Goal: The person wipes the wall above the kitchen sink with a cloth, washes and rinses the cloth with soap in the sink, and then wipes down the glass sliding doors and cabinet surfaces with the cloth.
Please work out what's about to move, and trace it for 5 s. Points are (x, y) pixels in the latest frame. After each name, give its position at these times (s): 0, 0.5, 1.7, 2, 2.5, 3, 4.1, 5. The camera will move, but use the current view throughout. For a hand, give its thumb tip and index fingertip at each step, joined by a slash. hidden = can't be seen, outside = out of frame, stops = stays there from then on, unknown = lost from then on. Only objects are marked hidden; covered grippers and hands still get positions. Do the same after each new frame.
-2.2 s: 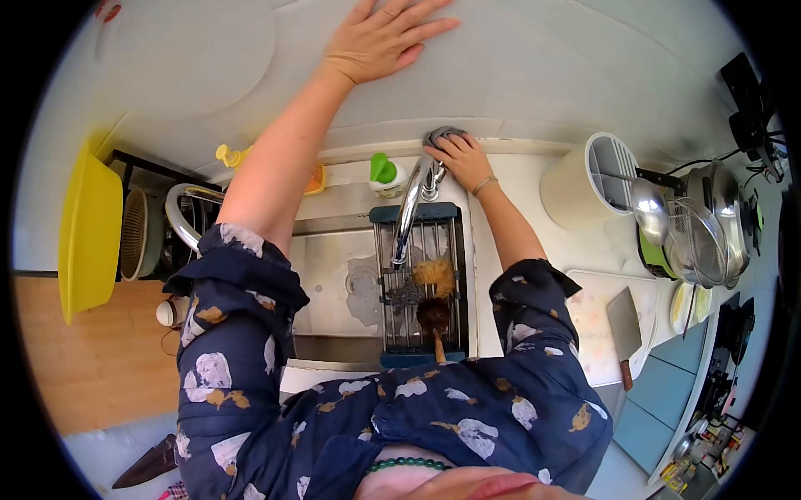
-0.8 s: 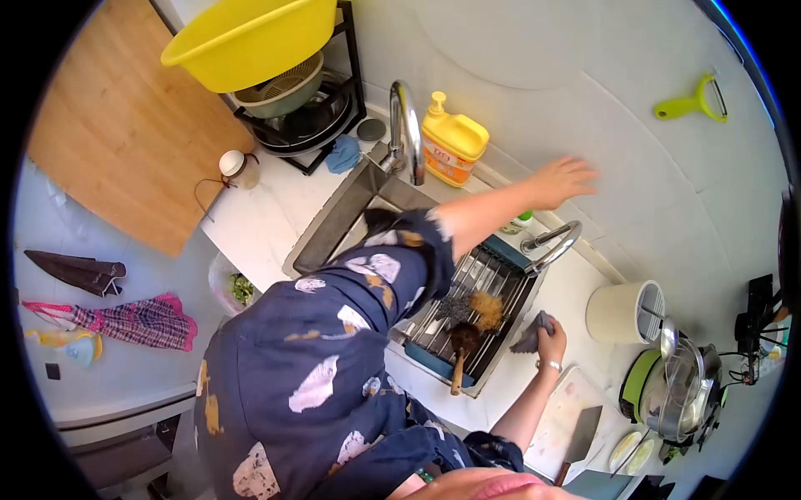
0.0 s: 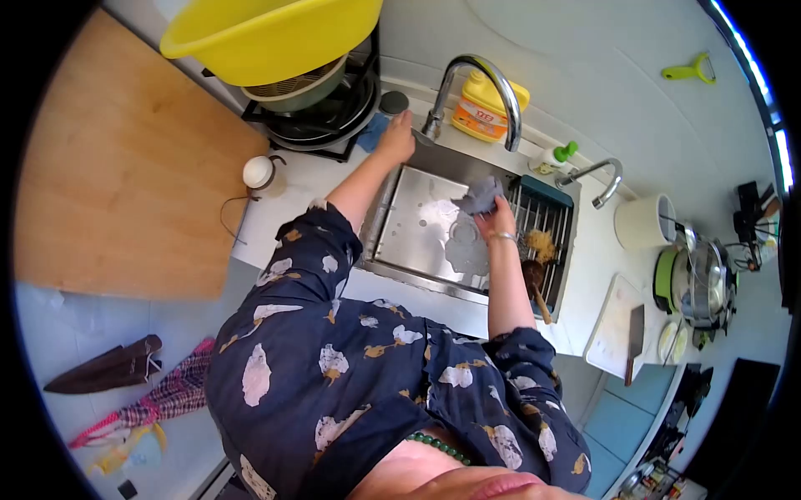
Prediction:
grey cleaning cloth: (479, 196) (466, 189) (473, 199) (477, 202) (476, 205) (464, 216) (461, 219) hidden
left hand: (411, 130)/(409, 107) (454, 168)/(457, 169) (473, 190)/(475, 185) (470, 176)/(476, 190) (459, 188)/(445, 176) (448, 163)/(434, 158) (460, 211)/(460, 195) (438, 181)/(442, 202)
right hand: (497, 192)/(491, 186) (486, 177)/(478, 173) (474, 192)/(461, 188) (482, 199)/(468, 196) (483, 193)/(481, 190) (479, 193)/(462, 197) (466, 203)/(451, 196) (460, 211)/(443, 211)

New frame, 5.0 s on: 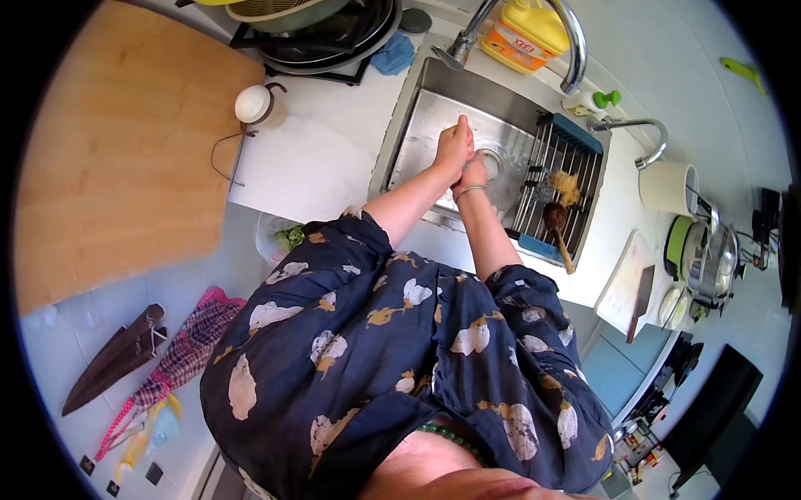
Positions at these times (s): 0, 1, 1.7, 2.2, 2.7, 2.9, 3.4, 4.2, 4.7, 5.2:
grey cleaning cloth: hidden (499, 163) hidden hidden (460, 147) (452, 158) (478, 173) (529, 190) (509, 187) (499, 181)
left hand: (461, 112)/(464, 136) (510, 163)/(508, 160) (484, 120)/(478, 149) (468, 124)/(466, 151) (452, 111)/(462, 118) (452, 131)/(456, 132) (470, 165)/(463, 156) (537, 181)/(543, 185) (516, 175)/(525, 181) (495, 158)/(508, 158)
right hand: (482, 145)/(462, 143) (490, 139)/(476, 133) (472, 124)/(467, 124) (466, 121)/(457, 120) (478, 133)/(462, 141) (479, 141)/(476, 140) (502, 164)/(509, 166) (545, 186)/(531, 176) (522, 207)/(537, 193) (506, 199)/(511, 182)

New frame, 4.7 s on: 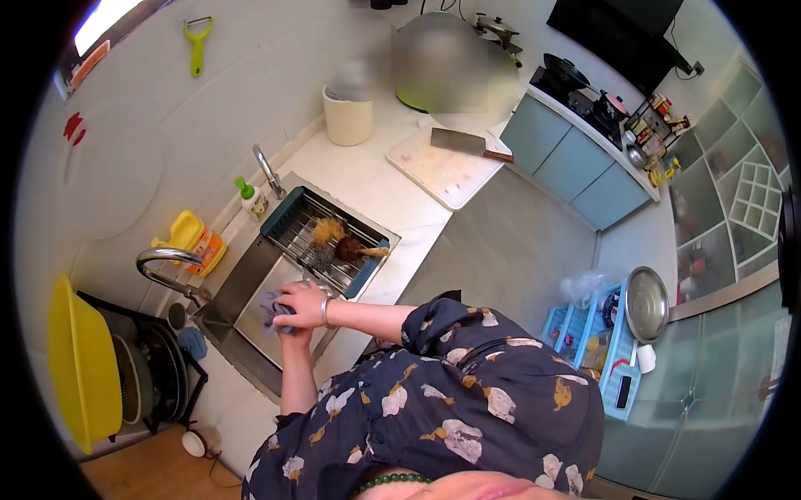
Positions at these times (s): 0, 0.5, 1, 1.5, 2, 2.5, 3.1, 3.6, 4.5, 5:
grey cleaning cloth: (277, 310) (276, 314) (312, 318) (291, 307) (402, 285) (483, 282) (560, 292) (579, 247) (626, 195) (649, 188)
left hand: (276, 298)/(288, 287) (260, 311)/(268, 296) (313, 302)/(300, 275) (281, 310)/(297, 292) (274, 342)/(267, 325) (455, 284)/(445, 260) (577, 261)/(572, 263) (601, 233)/(598, 232) (612, 187)/(602, 185) (643, 177)/(641, 185)
right hand: (279, 313)/(281, 291) (275, 322)/(278, 305) (301, 287)/(282, 296) (314, 276)/(307, 296) (437, 252)/(402, 254) (505, 272)/(482, 265) (564, 303)/(562, 298) (583, 254)/(585, 253) (643, 198)/(642, 197) (664, 197)/(662, 195)

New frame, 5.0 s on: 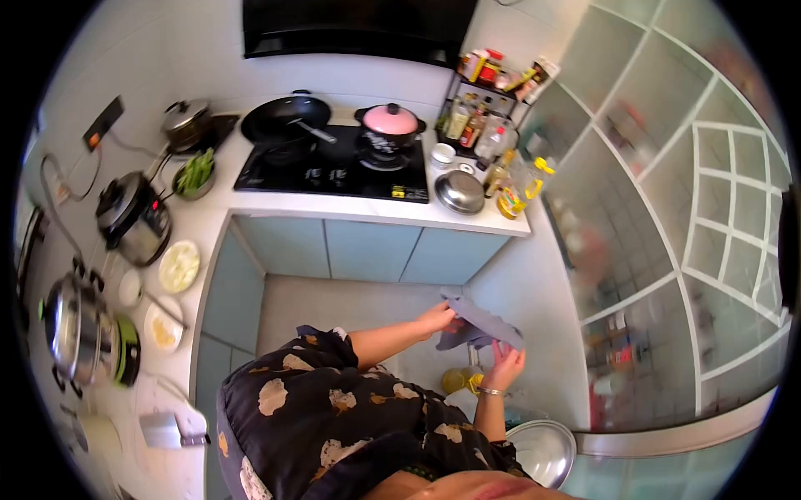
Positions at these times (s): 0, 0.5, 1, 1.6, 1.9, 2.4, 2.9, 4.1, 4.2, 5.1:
grey cleaning cloth: (478, 325) (568, 227) (647, 183) (706, 153) (646, 122) (640, 91) (617, 72) hidden hidden (586, 97)
left hand: (460, 300)/(464, 306) (552, 228)/(558, 216) (632, 184)/(639, 174) (699, 151)/(702, 137) (642, 126)/(643, 112) (666, 108)/(667, 94) (631, 71)/(630, 67) unknown
right hand: (516, 342)/(514, 331) (581, 252)/(589, 241) (651, 201)/(662, 188) (711, 147)/(718, 134) (648, 119)/(652, 106) (647, 93)/(656, 89) (647, 102)/(652, 88) unknown

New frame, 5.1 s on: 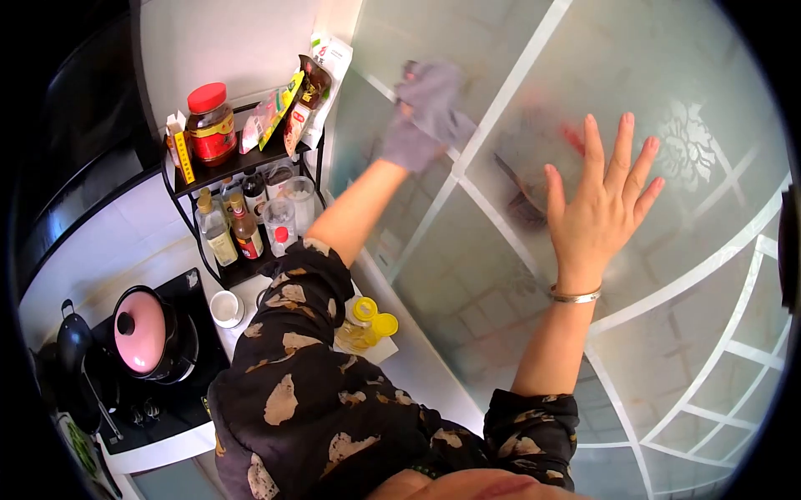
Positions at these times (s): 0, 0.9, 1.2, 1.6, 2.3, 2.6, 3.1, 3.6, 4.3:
grey cleaning cloth: (428, 112) (567, 247) (593, 294) (566, 322) (656, 347) (712, 315) (697, 340) hidden (667, 419)
left hand: (460, 107)/(455, 81) (607, 266)/(616, 237) (608, 306)/(624, 282) (594, 346)/(595, 314) (659, 321)/(695, 288) (703, 310)/(737, 270) (653, 337)/(682, 344) unknown
right hand: (559, 165)/(590, 117) (570, 310)/(602, 294) (598, 384)/(617, 381) (560, 434)/(572, 431) (678, 332)/(721, 311) (738, 303)/(771, 279) (708, 339)/(735, 306) unknown

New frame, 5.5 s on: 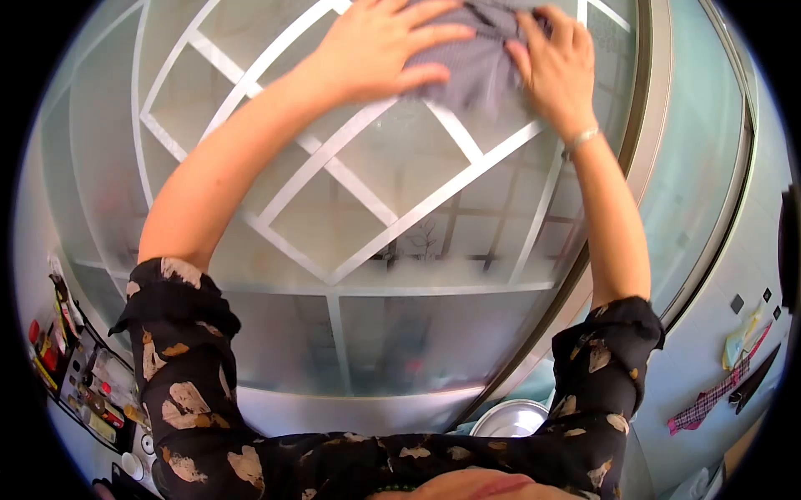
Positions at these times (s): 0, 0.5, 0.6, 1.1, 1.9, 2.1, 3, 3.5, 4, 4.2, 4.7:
grey cleaning cloth: (476, 56) (516, 92) (523, 98) (548, 126) (453, 297) (462, 265) (498, 314) (449, 369) (475, 364) (478, 363) (398, 313)

